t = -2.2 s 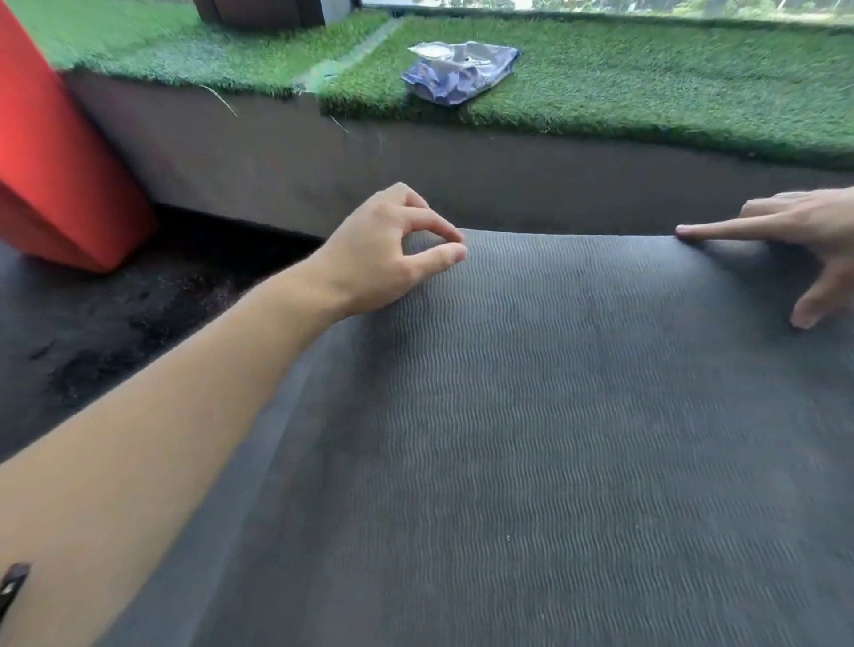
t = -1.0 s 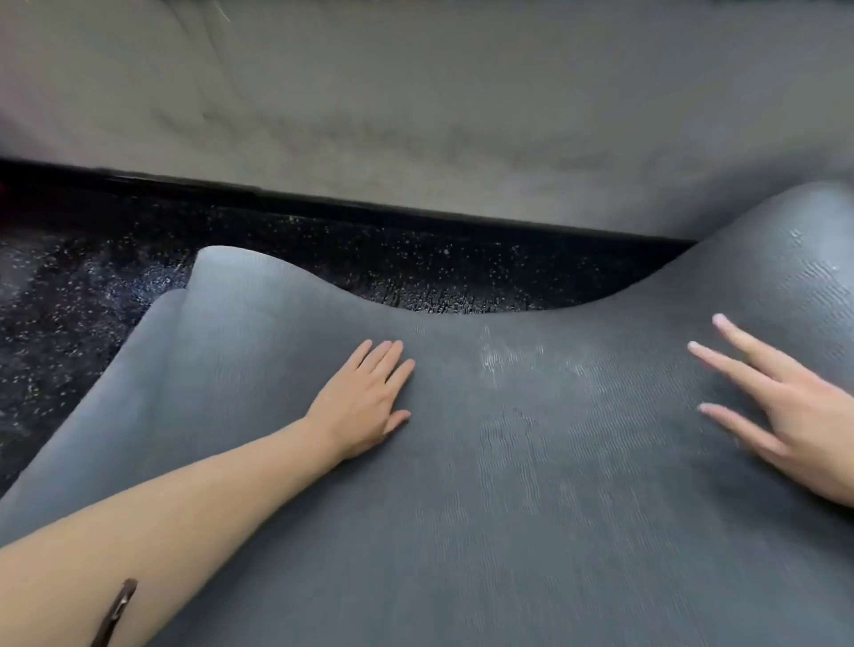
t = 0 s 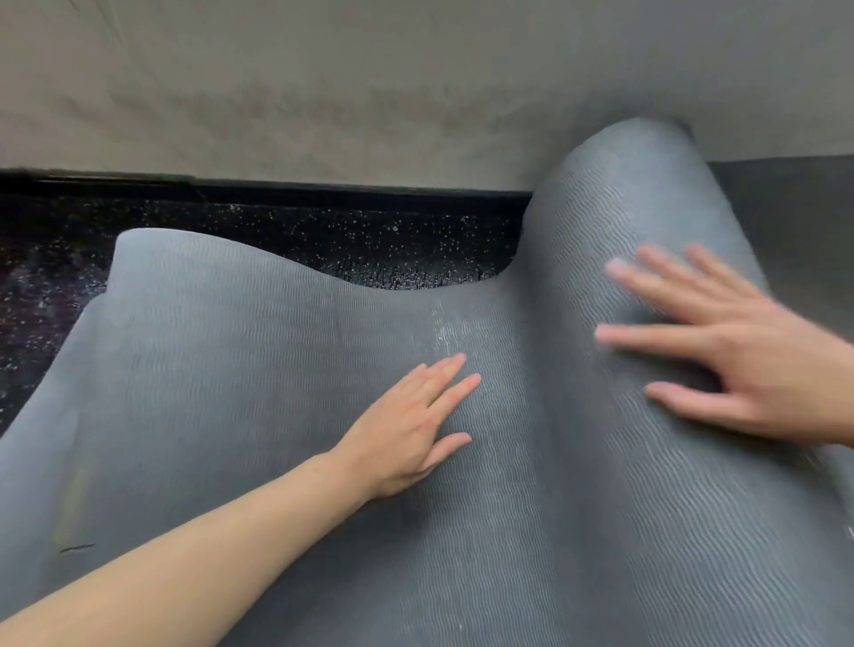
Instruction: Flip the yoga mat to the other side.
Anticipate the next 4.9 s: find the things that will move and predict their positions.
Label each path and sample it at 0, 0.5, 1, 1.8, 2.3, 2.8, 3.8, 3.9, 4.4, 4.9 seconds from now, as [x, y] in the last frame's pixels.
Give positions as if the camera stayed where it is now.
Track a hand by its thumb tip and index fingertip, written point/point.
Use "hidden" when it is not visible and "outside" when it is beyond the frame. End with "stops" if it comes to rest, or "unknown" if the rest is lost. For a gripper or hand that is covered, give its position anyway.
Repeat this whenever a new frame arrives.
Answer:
gray yoga mat: [494, 474] [427, 517] [375, 494] [423, 388] [442, 385] [438, 374] [381, 359] [382, 363] [402, 356] [387, 362]
left hand: [467, 433]/[472, 372] [407, 462]/[424, 401] [329, 376]/[343, 315] [328, 259]/[299, 239] [367, 267]/[349, 263] [379, 256]/[359, 255] [378, 254]/[372, 230] [384, 262]/[378, 235] [379, 242]/[368, 228] [354, 228]/[346, 233]
right hand: [630, 398]/[589, 325] [418, 498]/[420, 412] [429, 390]/[424, 303] [547, 202]/[561, 191] [644, 239]/[656, 224] [535, 230]/[550, 226] [395, 262]/[407, 220] [386, 273]/[405, 237] [403, 279]/[421, 237] [353, 300]/[370, 264]

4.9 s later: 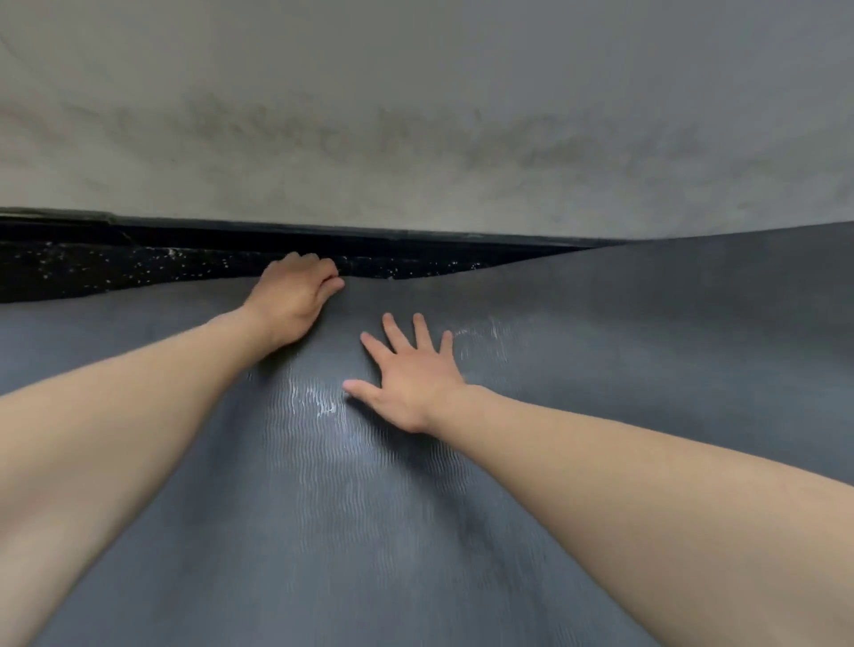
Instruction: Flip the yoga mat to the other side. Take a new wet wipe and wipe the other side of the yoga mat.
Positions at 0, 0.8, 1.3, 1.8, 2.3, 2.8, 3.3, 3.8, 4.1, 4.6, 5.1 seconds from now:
gray yoga mat: [400, 480] [475, 468] [445, 475] [390, 483] [353, 477] [373, 491] [301, 496] stops
left hand: [339, 282]/[327, 287] [386, 257]/[373, 267] [403, 303]/[404, 283] [340, 342]/[317, 299] [190, 429]/[138, 394] [290, 517]/[250, 452] [172, 345]/[128, 279] unknown
right hand: [345, 385]/[363, 330] [609, 463]/[631, 403] [467, 391]/[490, 332] [468, 394]/[492, 337] [403, 450]/[432, 371] [414, 519]/[422, 420] [164, 326]/[149, 188] unknown

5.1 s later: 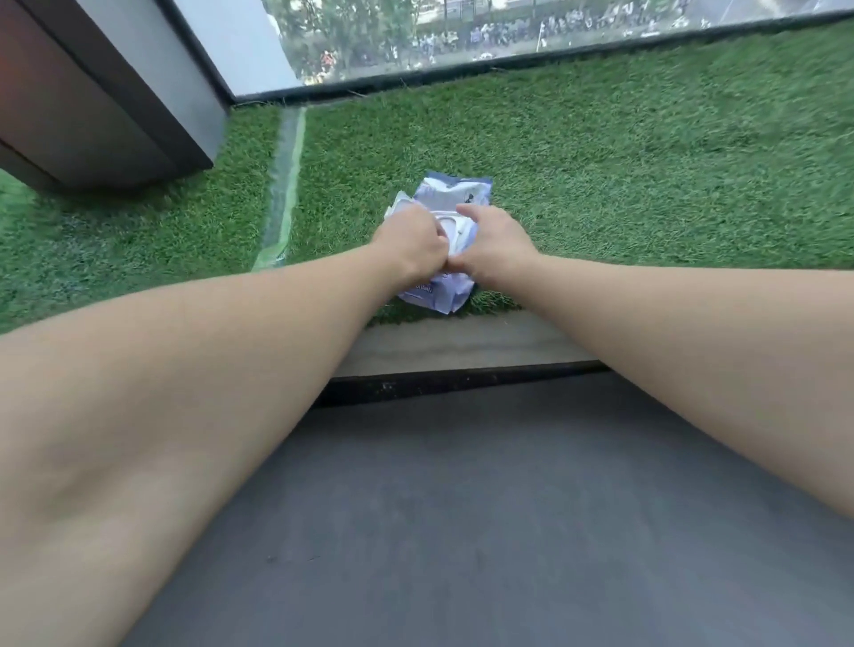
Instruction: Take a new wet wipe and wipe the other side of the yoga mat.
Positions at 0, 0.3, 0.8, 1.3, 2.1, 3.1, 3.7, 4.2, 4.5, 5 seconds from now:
white wet wipe: hidden hidden hidden [424, 249] [400, 281] hidden hidden hidden hidden hidden
left hand: [430, 245]/[429, 263] [436, 234]/[430, 248] [427, 242]/[419, 243] [403, 234]/[402, 235] [327, 239]/[349, 236] unknown
right hand: [435, 269]/[460, 210] [435, 312]/[450, 246] [442, 315]/[455, 254] [440, 314]/[442, 232] [386, 247]/[385, 257] unknown

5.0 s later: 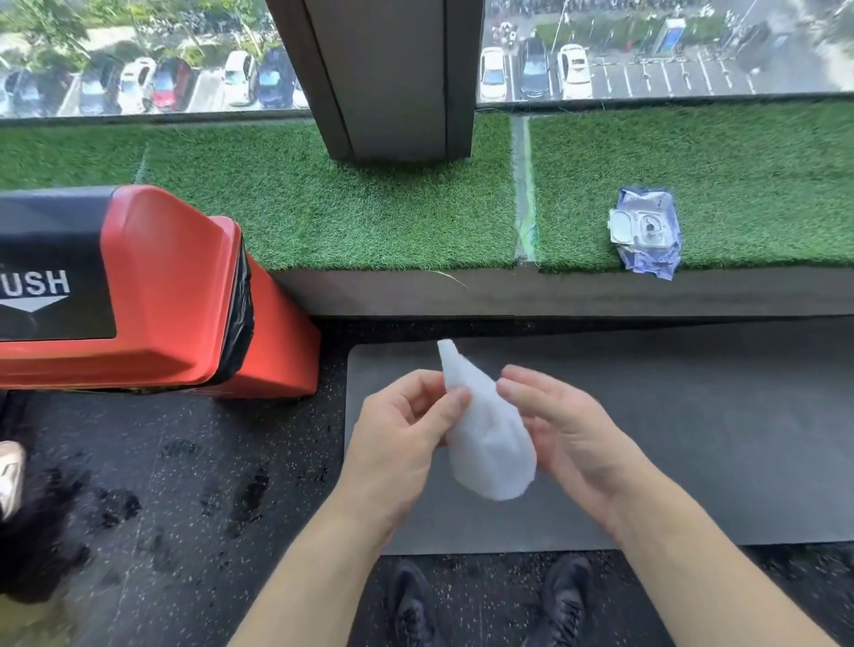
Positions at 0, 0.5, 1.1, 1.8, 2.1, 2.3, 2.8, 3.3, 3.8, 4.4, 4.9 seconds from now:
white wet wipe: [487, 434] [471, 436] [487, 457] [504, 420] [563, 408] [603, 410] [588, 422] [394, 456] [354, 399] [374, 383] [353, 332]
left hand: [467, 392]/[473, 393] [461, 409]/[462, 413] [427, 433]/[435, 458] [471, 392]/[460, 322] [510, 394]/[531, 363] [580, 404]/[546, 366] [587, 395]/[586, 402] [378, 455]/[399, 448] [346, 397]/[347, 397] [371, 396]/[378, 382] [352, 341]/[355, 332]
right hand: [498, 388]/[492, 371] [489, 403]/[468, 401] [525, 438]/[515, 459] [525, 409]/[526, 395] [584, 398]/[568, 335] [620, 389]/[608, 364] [602, 410]/[619, 400] [457, 396]/[452, 400] [390, 419]/[402, 376] [384, 405]/[390, 351] [376, 416]/[391, 362]

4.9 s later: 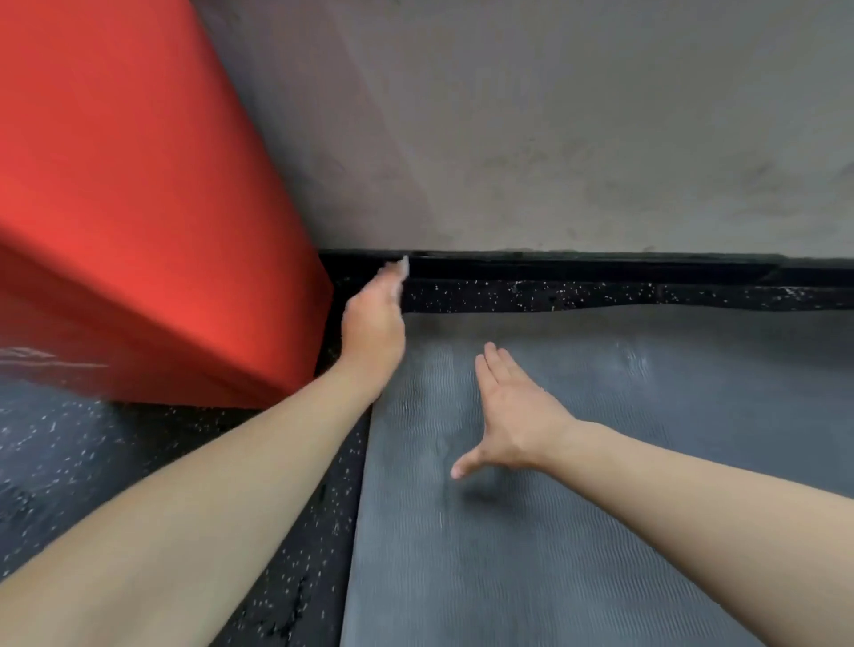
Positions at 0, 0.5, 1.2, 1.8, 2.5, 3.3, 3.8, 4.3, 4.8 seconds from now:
white wet wipe: [402, 268] [430, 527] outside outside outside [468, 347] [452, 380] [503, 586] outside
left hand: [400, 288]/[405, 273] [420, 568]/[445, 533] outside outside outside [472, 386]/[486, 353] [464, 399]/[468, 374] [489, 618]/[514, 577] outside
right hand: [446, 470]/[482, 343] [449, 572]/[464, 412] outside/[434, 592] outside/[456, 612] outside/[483, 545] [495, 471]/[528, 343] [495, 559]/[523, 405] outside/[538, 512] outside/[546, 608]

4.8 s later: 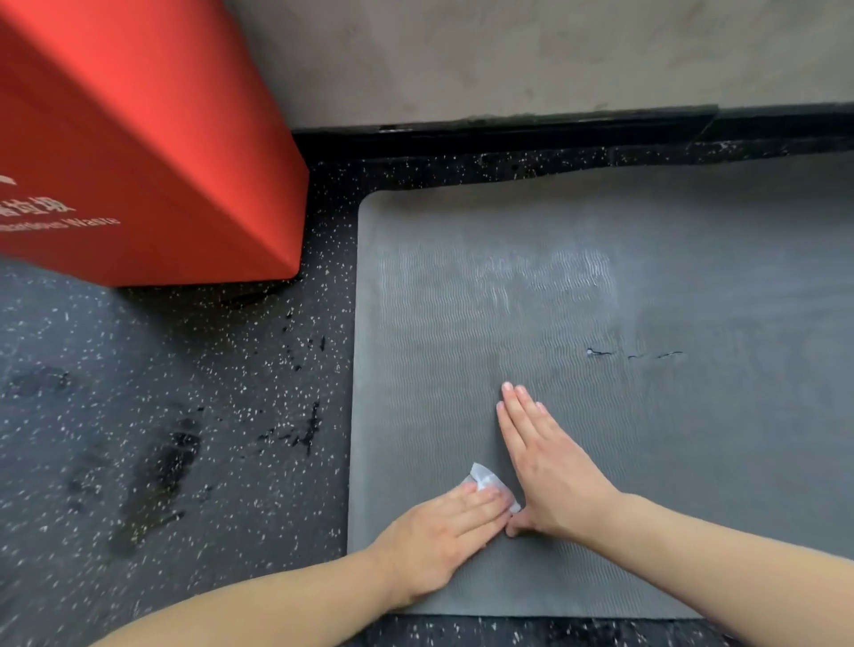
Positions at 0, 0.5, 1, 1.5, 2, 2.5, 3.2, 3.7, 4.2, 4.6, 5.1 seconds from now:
white wet wipe: [492, 487] [519, 584] [431, 190] [500, 213] [465, 193] [505, 245] [470, 213] [513, 325] [495, 302] [519, 355] [521, 420]
left hand: [481, 527]/[510, 500] [514, 558]/[524, 608] [440, 196]/[445, 186] [497, 220]/[502, 207] [459, 192]/[449, 196] [503, 252]/[493, 246] [468, 211]/[458, 213] [506, 332]/[499, 326] [496, 299]/[490, 296] [521, 356]/[517, 351] [514, 421]/[505, 416]
right hand: [495, 526]/[506, 398] [521, 360]/[527, 282] [508, 318]/[532, 244] [522, 254]/[535, 229] [524, 261]/[533, 230] [504, 309]/[532, 225] [508, 342]/[520, 226] [511, 346]/[519, 231] [549, 427]/[531, 296] [551, 427]/[531, 297] [583, 531]/[546, 383]

